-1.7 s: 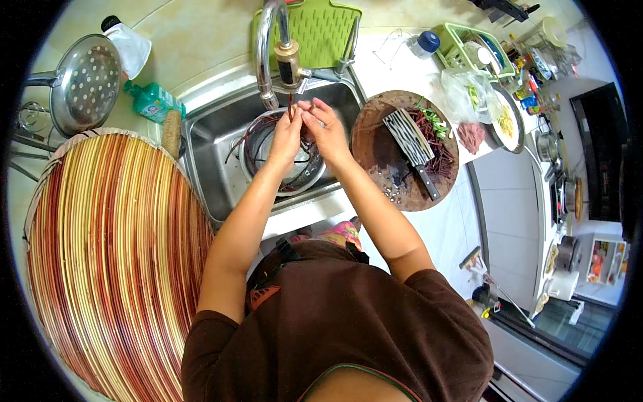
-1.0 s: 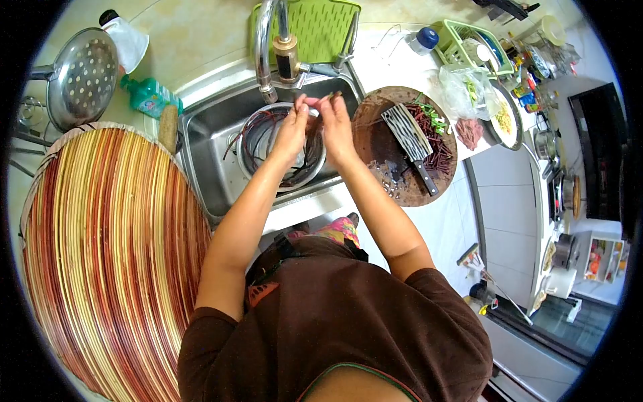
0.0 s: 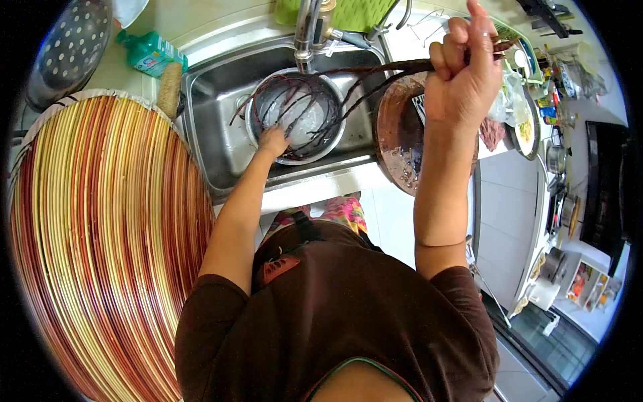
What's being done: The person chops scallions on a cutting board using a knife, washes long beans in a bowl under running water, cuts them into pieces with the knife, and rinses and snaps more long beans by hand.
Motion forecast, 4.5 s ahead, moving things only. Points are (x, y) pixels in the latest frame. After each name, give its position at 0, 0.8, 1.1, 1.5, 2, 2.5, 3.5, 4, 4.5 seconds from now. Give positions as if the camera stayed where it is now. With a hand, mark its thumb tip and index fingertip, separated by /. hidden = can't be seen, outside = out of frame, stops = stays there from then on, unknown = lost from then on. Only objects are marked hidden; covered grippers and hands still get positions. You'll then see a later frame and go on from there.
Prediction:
bunch of purple long beans: (397, 69) (316, 110) (319, 98) (348, 79) (325, 110) (334, 90) (325, 119) (334, 114) (350, 102)
left hand: (293, 140)/(286, 126) (304, 78)/(301, 72) (318, 83)/(327, 86) (285, 132)/(289, 124) (283, 128)/(282, 125) (288, 115)/(292, 107) (313, 103)/(318, 107) (319, 108)/(320, 106) (313, 124)/(311, 121)
right hand: (496, 34)/(476, 14) (312, 78)/(306, 70) (331, 55)/(323, 64) (437, 22)/(410, 30) (327, 77)/(315, 74) (362, 48)/(350, 60) (324, 91)/(315, 89) (345, 82)/(334, 86) (382, 64)/(366, 63)

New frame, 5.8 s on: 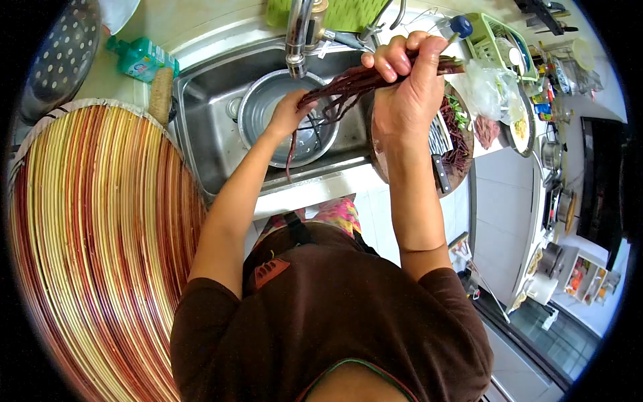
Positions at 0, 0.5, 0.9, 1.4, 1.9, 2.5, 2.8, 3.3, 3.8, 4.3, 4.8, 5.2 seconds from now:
bunch of purple long beans: (354, 81) (346, 68) (350, 65) (358, 70) (365, 74) (373, 76) (370, 83) (366, 88) (381, 90) (374, 89) (305, 117) (326, 99)
left hand: (313, 105)/(309, 97) (292, 93)/(292, 85) (291, 99)/(290, 93) (282, 66)/(291, 68) (273, 66)/(287, 79) (271, 86)/(274, 93) (271, 100)/(278, 100) (273, 102)/(275, 106) (280, 123)/(281, 110) (282, 152)/(284, 150) (287, 77)/(290, 81) (334, 128)/(334, 108)
right hand: (451, 42)/(411, 49) (403, 24)/(389, 39) (432, 19)/(406, 28) (409, 34)/(390, 39) (408, 40)/(390, 47) (425, 37)/(407, 36) (399, 38)/(385, 33) (402, 49)/(387, 46) (446, 48)/(438, 37) (414, 40)/(416, 22) (295, 93)/(292, 81) (357, 46)/(349, 60)

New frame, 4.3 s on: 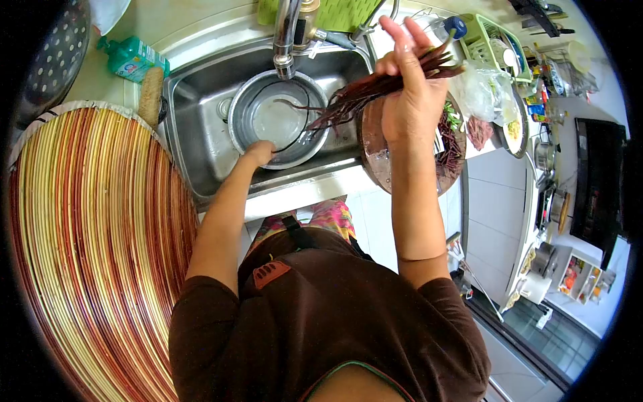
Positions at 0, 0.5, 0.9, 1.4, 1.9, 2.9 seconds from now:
bunch of purple long beans: (364, 90) (294, 119) (316, 101) (377, 80) (285, 138) (347, 112)
left hand: (272, 153)/(274, 151) (276, 78)/(279, 81) (323, 130)/(323, 109) (278, 121)/(273, 106) (263, 135)/(255, 128) (343, 124)/(346, 96)
right hand: (405, 40)/(409, 22) (284, 94)/(281, 82) (347, 46)/(339, 60) (535, 65)/(504, 49) (285, 105)/(285, 112) (378, 87)/(360, 92)

